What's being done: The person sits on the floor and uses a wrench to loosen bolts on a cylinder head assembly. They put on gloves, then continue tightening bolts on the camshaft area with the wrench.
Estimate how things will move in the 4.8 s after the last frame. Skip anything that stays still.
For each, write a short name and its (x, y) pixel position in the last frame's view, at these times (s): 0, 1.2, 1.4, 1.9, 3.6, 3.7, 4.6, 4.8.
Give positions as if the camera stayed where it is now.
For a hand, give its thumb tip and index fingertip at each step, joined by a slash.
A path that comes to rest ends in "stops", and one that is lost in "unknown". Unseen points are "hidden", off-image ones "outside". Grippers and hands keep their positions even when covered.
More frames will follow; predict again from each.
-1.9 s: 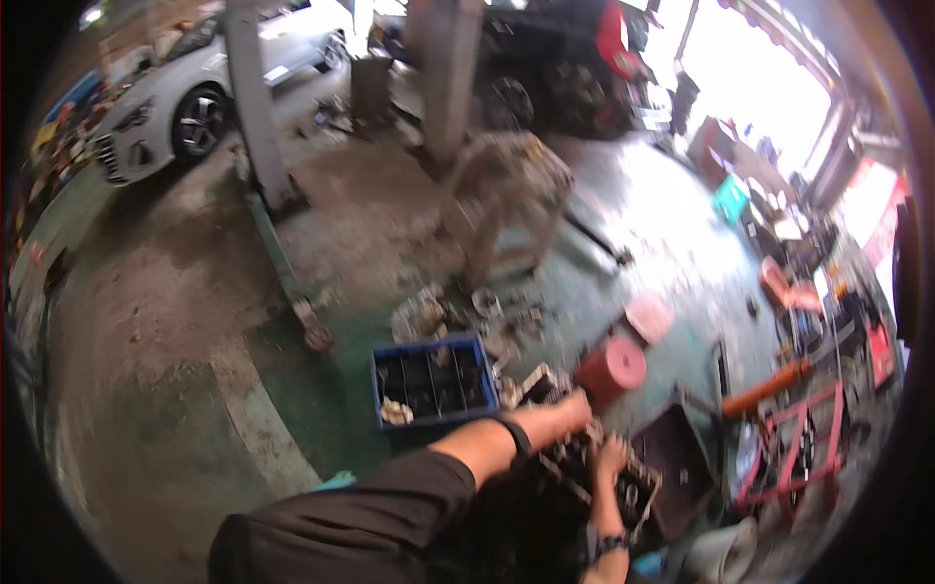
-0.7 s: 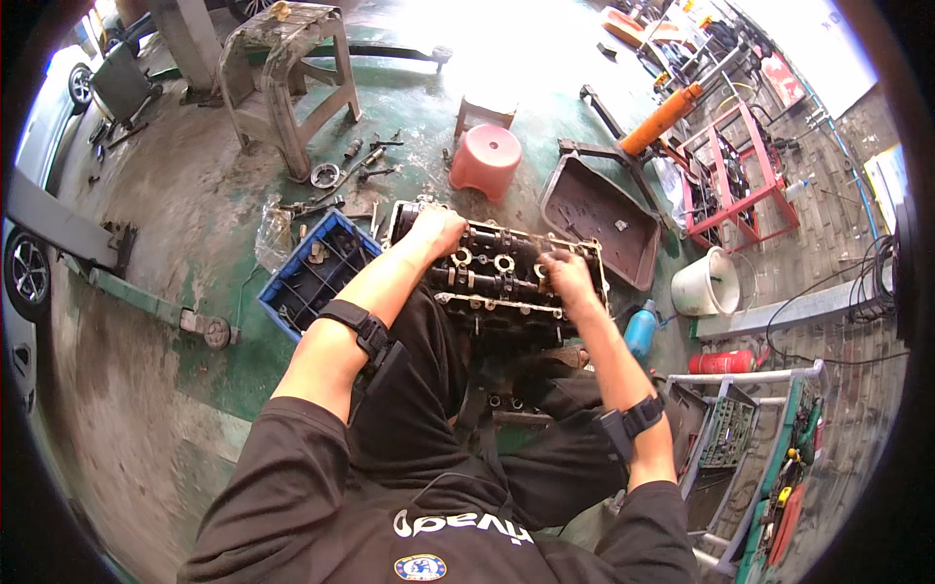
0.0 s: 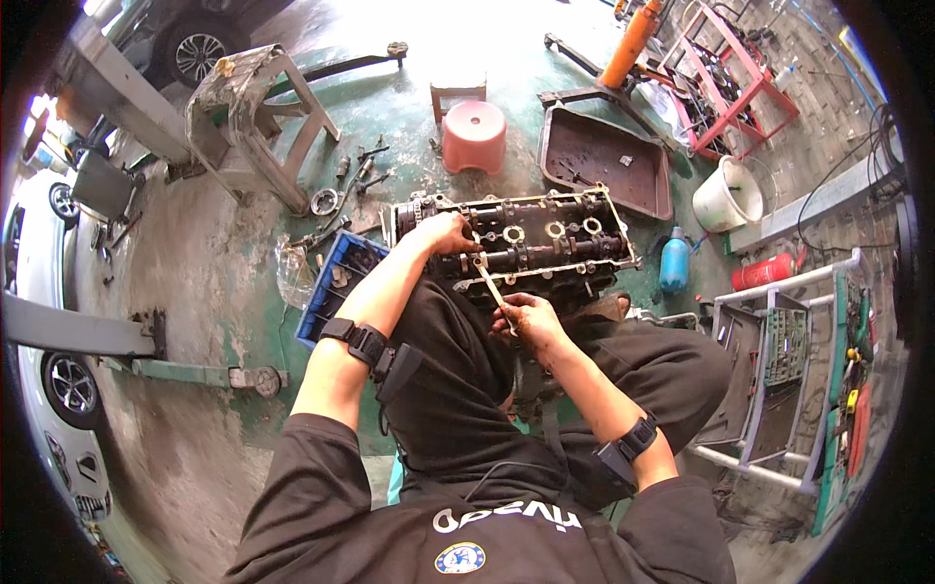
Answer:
metal ring wrench: (494, 292) (464, 296) (463, 297) (463, 299) (485, 249) (484, 249) hidden hidden
left hand: (481, 253)/(464, 241) (459, 264)/(449, 246) (461, 263)/(449, 244) (462, 264)/(447, 242) (447, 261)/(447, 233) (446, 260)/(447, 232) (462, 269)/(464, 234) (465, 268)/(461, 240)
right hand: (499, 302)/(496, 301) (465, 310)/(460, 308) (465, 312)/(460, 312) (458, 324)/(458, 319) (589, 300)/(577, 303) (566, 301)/(558, 303) (511, 259)/(502, 230) (511, 263)/(499, 240)

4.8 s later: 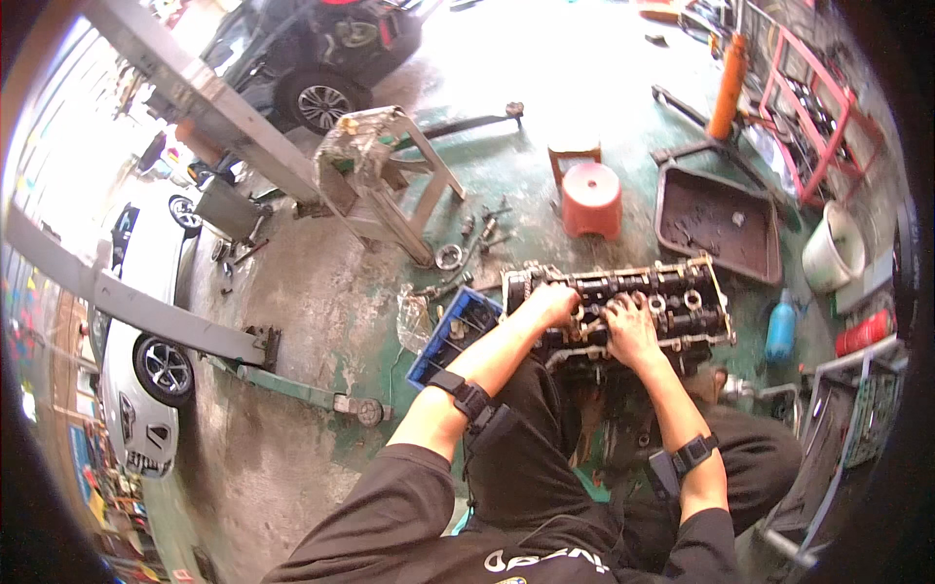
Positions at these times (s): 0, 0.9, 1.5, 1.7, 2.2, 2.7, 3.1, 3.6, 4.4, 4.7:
metal ring wrench: hidden (590, 354) (586, 355) (583, 358) (578, 364) (570, 364) (581, 361) (562, 365) (597, 351) (603, 333)
left hand: (571, 336)/(570, 308) (572, 330)/(558, 307) (572, 335)/(552, 322) (570, 333)/(553, 319) (569, 331)/(555, 319) (563, 331)/(553, 323) stops
right hand: (613, 334)/(604, 311) (601, 367)/(604, 360) (594, 376)/(594, 365) (587, 381)/(589, 366) (578, 383)/(583, 367) (566, 384)/(573, 370) (586, 371)/(588, 366) (559, 377)/(559, 384) (603, 341)/(604, 348) (624, 320)/(618, 323)

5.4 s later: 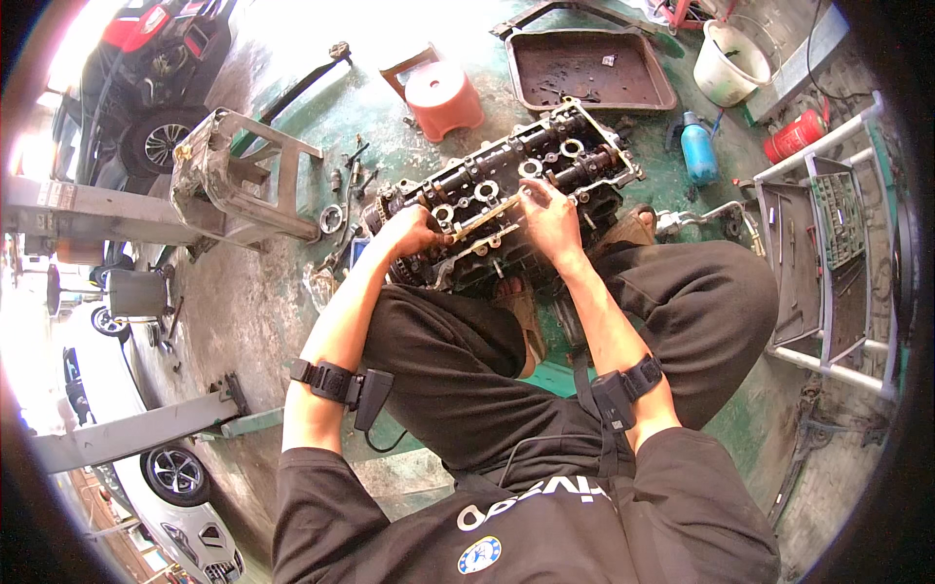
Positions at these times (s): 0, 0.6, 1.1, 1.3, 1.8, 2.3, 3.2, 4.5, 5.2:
metal ring wrench: (486, 216) (479, 271) (468, 266) (469, 265) (463, 265) (457, 270) (482, 223) (484, 222) (481, 234)
right hand: (519, 194)/(519, 185) (477, 299)/(486, 296) (459, 268)/(460, 297) (459, 269)/(456, 295) (452, 260)/(454, 281) (448, 262)/(442, 288) (500, 216)/(503, 211) (500, 212)/(502, 197) (502, 221)/(509, 214)

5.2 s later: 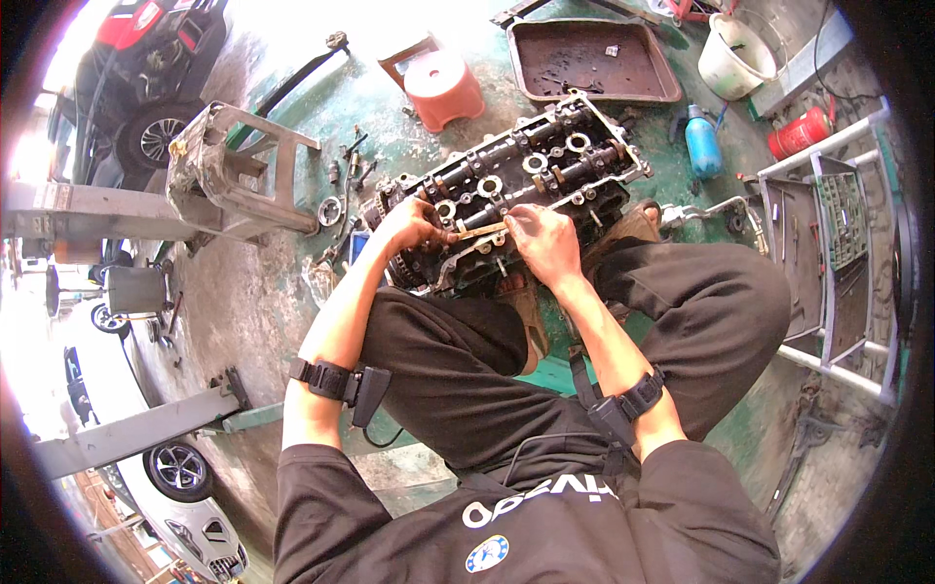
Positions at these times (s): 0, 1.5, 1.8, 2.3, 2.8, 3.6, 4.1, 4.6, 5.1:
metal ring wrench: (484, 231) (493, 249) (503, 248) (487, 243) (484, 245) (483, 254) (478, 253) (473, 252) (482, 249)
left hand: (454, 241)/(433, 233) (456, 234)/(434, 217) (458, 236)/(438, 219) (462, 241)/(436, 218) (460, 239)/(438, 208) (460, 235)/(442, 208) (458, 239)/(437, 212) (449, 201)/(434, 206) (436, 207)/(424, 207)
right hand: (506, 218)/(513, 211) (563, 223)/(555, 263) (544, 198)/(543, 217) (480, 246)/(495, 261) (480, 249)/(498, 261) (481, 253)/(497, 267) (472, 252)/(486, 272) (464, 250)/(487, 281) (514, 251)/(525, 240)

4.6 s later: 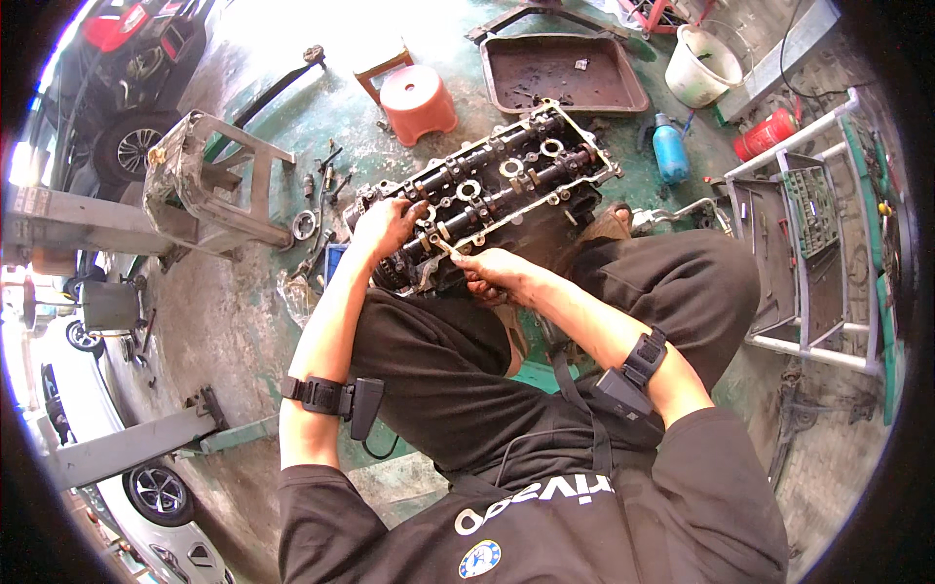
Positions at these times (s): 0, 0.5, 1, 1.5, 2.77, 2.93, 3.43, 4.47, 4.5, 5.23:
metal ring wrench: (454, 254) (469, 242) (595, 237) (696, 222) (539, 261) (526, 283) (589, 352) (596, 366) (600, 361) (603, 312)
left hand: (429, 206)/(413, 213) (416, 213)/(403, 214) (409, 216)/(398, 212) (411, 218)/(395, 216) (403, 217)/(395, 214) (404, 210)/(398, 208) (482, 178)/(473, 161) (566, 186)/(596, 169) (565, 186)/(594, 166) (459, 515)/(450, 508)
right hand: (445, 252)/(468, 281) (500, 243)/(509, 233) (596, 258)/(605, 325) (709, 244)/(698, 303) (561, 287)/(571, 288) (545, 312)/(555, 313) (585, 365)/(587, 376) (594, 358)/(589, 366) (598, 357)/(592, 364) (720, 230)/(715, 241)

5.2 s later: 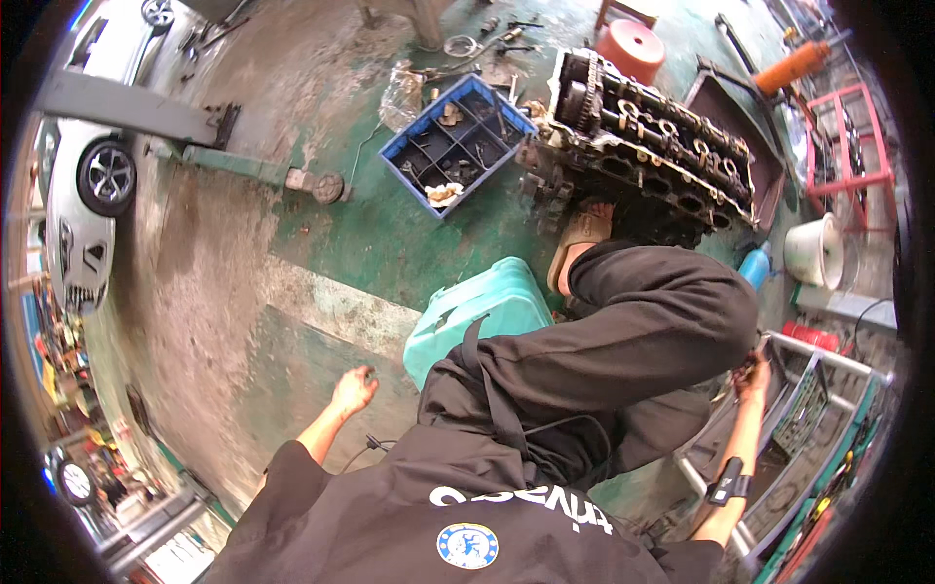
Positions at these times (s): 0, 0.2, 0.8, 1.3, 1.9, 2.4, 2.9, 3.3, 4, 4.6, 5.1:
metal ring wrench: (642, 316) (656, 304) (713, 249) (723, 381) (515, 438) (696, 327) (606, 280) (584, 234) (554, 301) (547, 270) (514, 279)
open-ended combination wrench: hidden hidden hidden hidden hidden hidden hidden (618, 350) (576, 363) (660, 316) (664, 251)
left hand: (376, 380)/(370, 367) (388, 405)/(383, 394) (328, 348)/(322, 338) (335, 95)/(326, 76) (499, 187)/(498, 159) (677, 288)/(672, 286) (620, 265)/(610, 274) (594, 242)/(578, 238) (554, 311)/(552, 299) (550, 285)/(547, 274) (521, 287)/(516, 280)
right hand: (756, 346)/(746, 350) (806, 289)/(797, 290) (703, 245)/(691, 246) (715, 377)/(706, 373) (500, 438)/(505, 440) (674, 364)/(659, 344) (611, 358)/(603, 357) (584, 327)/(580, 335) (559, 362)/(560, 369) (650, 340)/(645, 348) (651, 279)/(658, 278)

